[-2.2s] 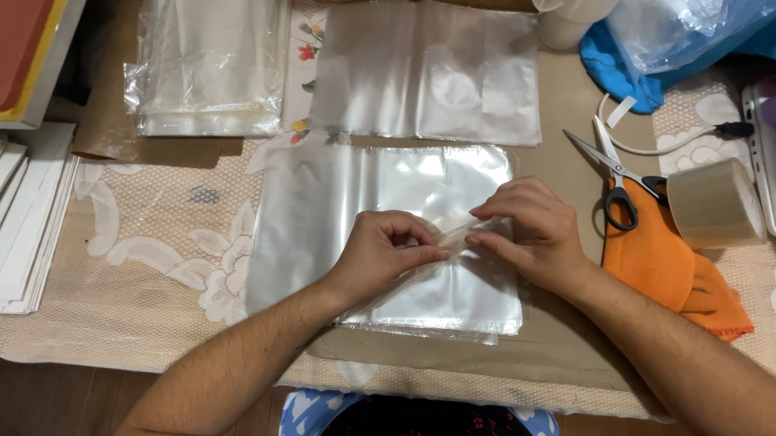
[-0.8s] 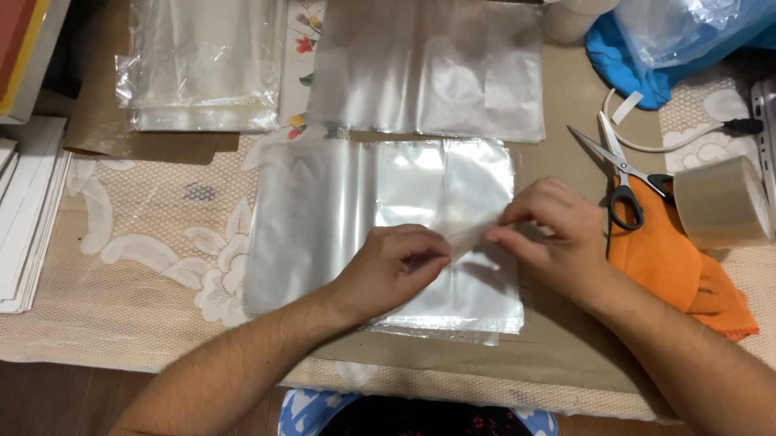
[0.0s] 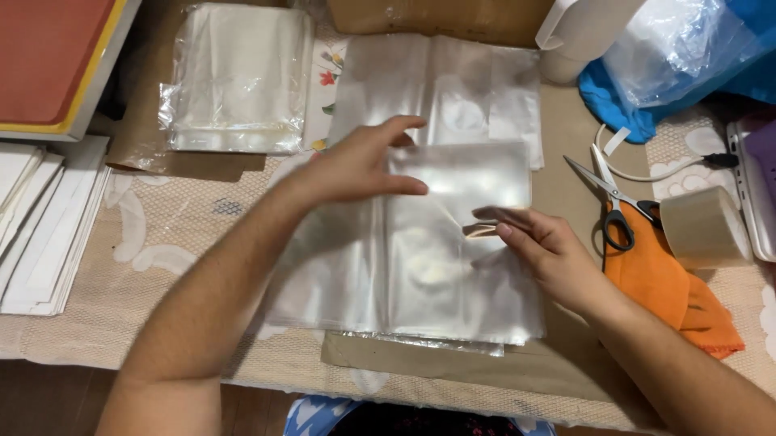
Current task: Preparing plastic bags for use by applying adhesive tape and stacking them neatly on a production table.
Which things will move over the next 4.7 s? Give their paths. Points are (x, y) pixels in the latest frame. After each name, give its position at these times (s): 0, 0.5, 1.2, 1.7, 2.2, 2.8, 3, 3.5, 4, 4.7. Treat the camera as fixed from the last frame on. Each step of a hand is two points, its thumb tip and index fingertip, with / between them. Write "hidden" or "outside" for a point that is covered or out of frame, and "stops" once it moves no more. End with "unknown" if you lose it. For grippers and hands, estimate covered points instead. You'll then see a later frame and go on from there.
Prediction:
bunch of clear plastic bags: (406, 242) (425, 223) (433, 113) (432, 100) stops
left hand: (421, 193)/(422, 112) (329, 176)/(338, 168) (337, 98)/(336, 81) (352, 85)/(332, 46) (443, 328)/(453, 267) (428, 267)/(438, 250) (421, 250)/(424, 199) (443, 290)/(444, 272) (435, 280)/(431, 271) (417, 253)/(433, 220)
right hand: (497, 227)/(479, 207) (525, 202)/(512, 199) (522, 104)/(519, 106) (530, 92)/(562, 72) (499, 318)/(482, 280) (509, 249)/(510, 228) (514, 316)/(487, 279) (484, 264)/(478, 263) (483, 267)/(487, 229) (491, 260)/(486, 226)

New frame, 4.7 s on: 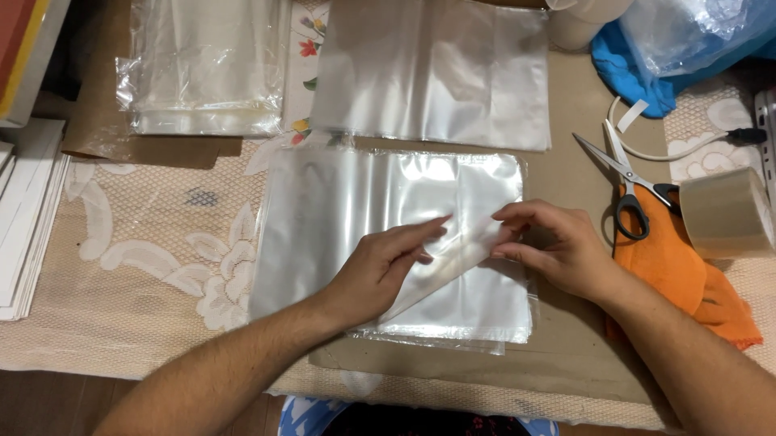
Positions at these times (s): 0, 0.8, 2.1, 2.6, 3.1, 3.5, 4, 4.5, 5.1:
left hand: (418, 247)/(435, 210) (443, 270)/(436, 260) (449, 284)/(453, 268) (453, 297)/(451, 278) (444, 276)/(439, 270) (439, 264)/(438, 265) (438, 263)/(425, 235) (449, 279)/(450, 271) (450, 276)/(448, 267)
right hand: (498, 252)/(494, 216) (488, 257)/(487, 238) (504, 307)/(492, 286) (489, 254)/(481, 253) (503, 307)/(486, 268) (509, 316)/(485, 287) (496, 287)/(486, 280) (490, 252)/(483, 252) (494, 250)/(492, 244)

